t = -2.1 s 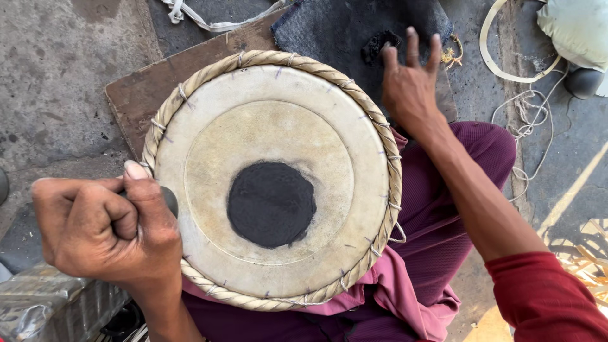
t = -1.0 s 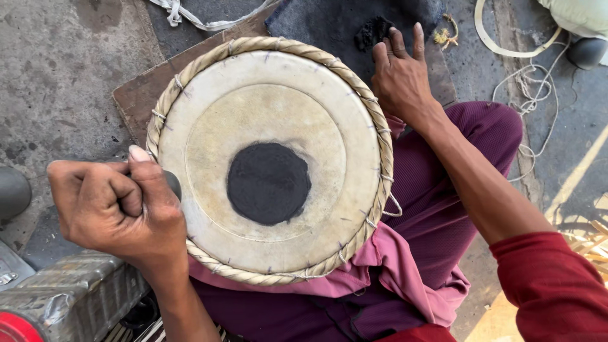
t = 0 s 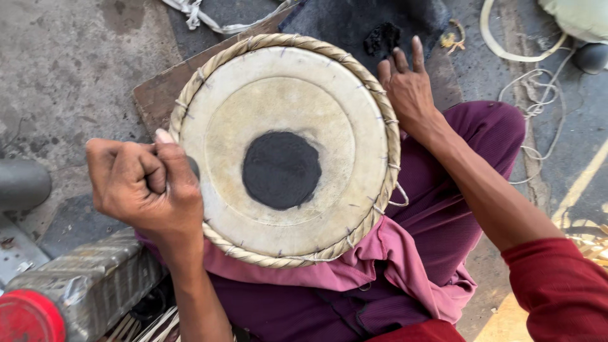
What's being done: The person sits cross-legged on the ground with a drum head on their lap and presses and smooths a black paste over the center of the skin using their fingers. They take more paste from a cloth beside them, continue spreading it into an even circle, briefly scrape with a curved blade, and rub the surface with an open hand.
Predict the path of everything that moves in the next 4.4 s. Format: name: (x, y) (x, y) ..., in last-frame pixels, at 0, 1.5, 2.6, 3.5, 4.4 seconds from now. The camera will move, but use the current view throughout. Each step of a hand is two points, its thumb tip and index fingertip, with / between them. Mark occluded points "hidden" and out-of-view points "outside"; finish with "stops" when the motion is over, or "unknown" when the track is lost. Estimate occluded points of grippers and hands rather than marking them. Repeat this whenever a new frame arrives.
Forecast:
smooth dark polishing stone: (191, 169) (190, 206) (190, 210) (191, 206) (192, 205)
lump of black paste: (381, 39) (385, 57) (382, 67) stops
left hand: (165, 141)/(161, 185) (161, 180)/(160, 229) (161, 182)/(158, 232) (164, 184)/(161, 227) (160, 177)/(160, 226)
right hand: (383, 69)/(391, 59) (384, 98)/(383, 80) (376, 88)/(384, 74) (404, 82)/(407, 61) (386, 99)/(401, 84)

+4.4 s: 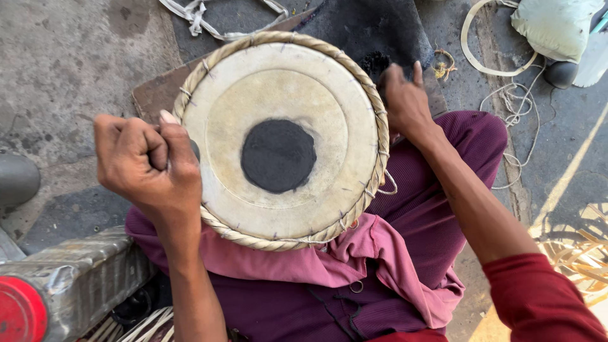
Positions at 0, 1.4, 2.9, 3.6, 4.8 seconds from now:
right hand: (374, 92)/(388, 78) (374, 95)/(385, 77) (369, 91)/(371, 75) (400, 78)/(404, 67) (382, 77)/(386, 65)

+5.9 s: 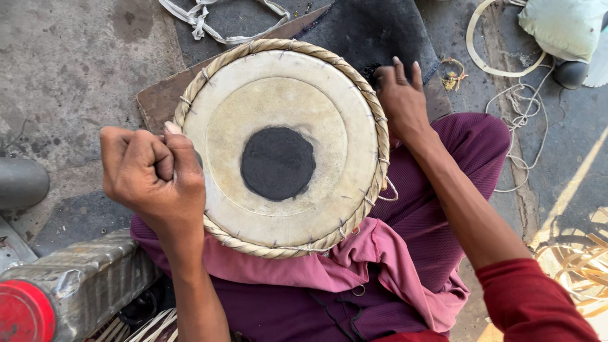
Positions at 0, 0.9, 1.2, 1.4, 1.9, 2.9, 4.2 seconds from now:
lump of black paste: (375, 75) (379, 71) (381, 73) (377, 71) (380, 72) (399, 51) hidden
right hand: (382, 88)/(382, 73) (386, 95)/(383, 86) (388, 80)/(391, 67) (375, 92)/(374, 71) (361, 111)/(352, 82) (410, 59)/(419, 40) (399, 74)/(404, 73)

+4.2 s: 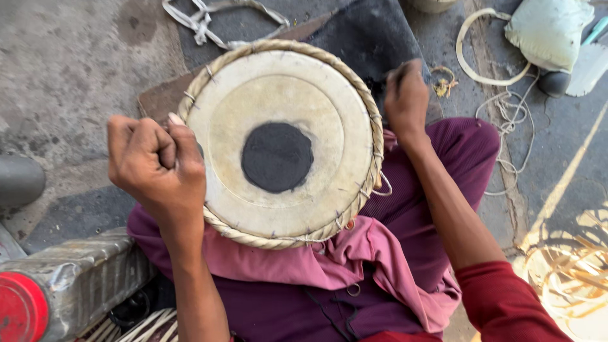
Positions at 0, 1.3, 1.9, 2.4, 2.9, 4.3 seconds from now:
lump of black paste: hidden hidden hidden (394, 61) (401, 68) (300, 174)
left hand: (173, 128)/(169, 167) (175, 124)/(171, 168) (179, 122)/(173, 154) (221, 176)/(214, 205) (374, 284)/(377, 281) (245, 107)/(216, 66)
right hand: (393, 80)/(397, 78) (362, 105)/(363, 81) (375, 96)/(376, 79) (407, 68)/(413, 56) (412, 66)/(419, 56) (321, 229)/(325, 224)

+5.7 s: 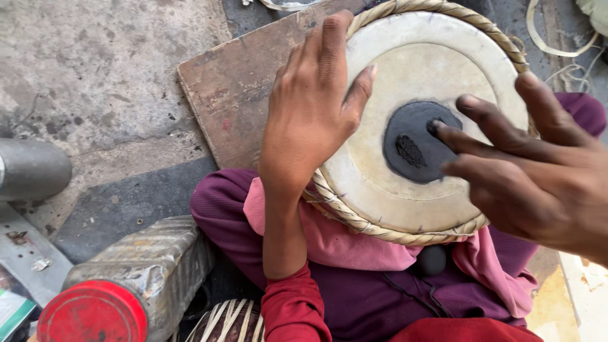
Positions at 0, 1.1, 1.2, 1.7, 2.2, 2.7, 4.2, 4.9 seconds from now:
lump of black paste: (410, 150) (400, 141) (402, 145) (405, 145) (407, 147) stops
right hand: (474, 176)/(453, 162) (459, 184)/(428, 186) (445, 181)/(424, 190) (440, 171)/(435, 162) (457, 155)/(449, 162) (469, 208)/(455, 202) (454, 177)/(452, 163) (472, 195)/(466, 186)

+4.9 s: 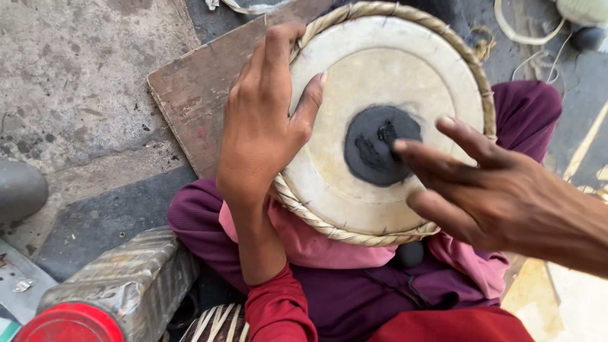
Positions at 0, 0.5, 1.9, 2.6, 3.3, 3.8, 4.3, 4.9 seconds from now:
tabla drum with braided rim: (383, 123) (382, 123) (385, 119) (387, 120) (392, 123) (391, 128) (391, 132) (393, 132)
lump of black paste: (377, 145) (377, 143) (371, 149) (393, 152) (387, 151) (390, 154) (381, 151) (385, 152)
left hand: (320, 76)/(299, 32) (320, 74)/(301, 28) (326, 82)/(303, 60) (319, 83)/(306, 60) (303, 83)/(307, 63) (299, 95)/(307, 75) (300, 87)/(300, 42) (304, 93)/(302, 50)
right hand: (439, 192)/(431, 183) (436, 206)/(431, 193) (420, 152)/(397, 148) (443, 149)/(413, 134) (404, 192)/(383, 175) (416, 182)/(403, 158) (407, 199)/(407, 176) (409, 171)/(411, 150)

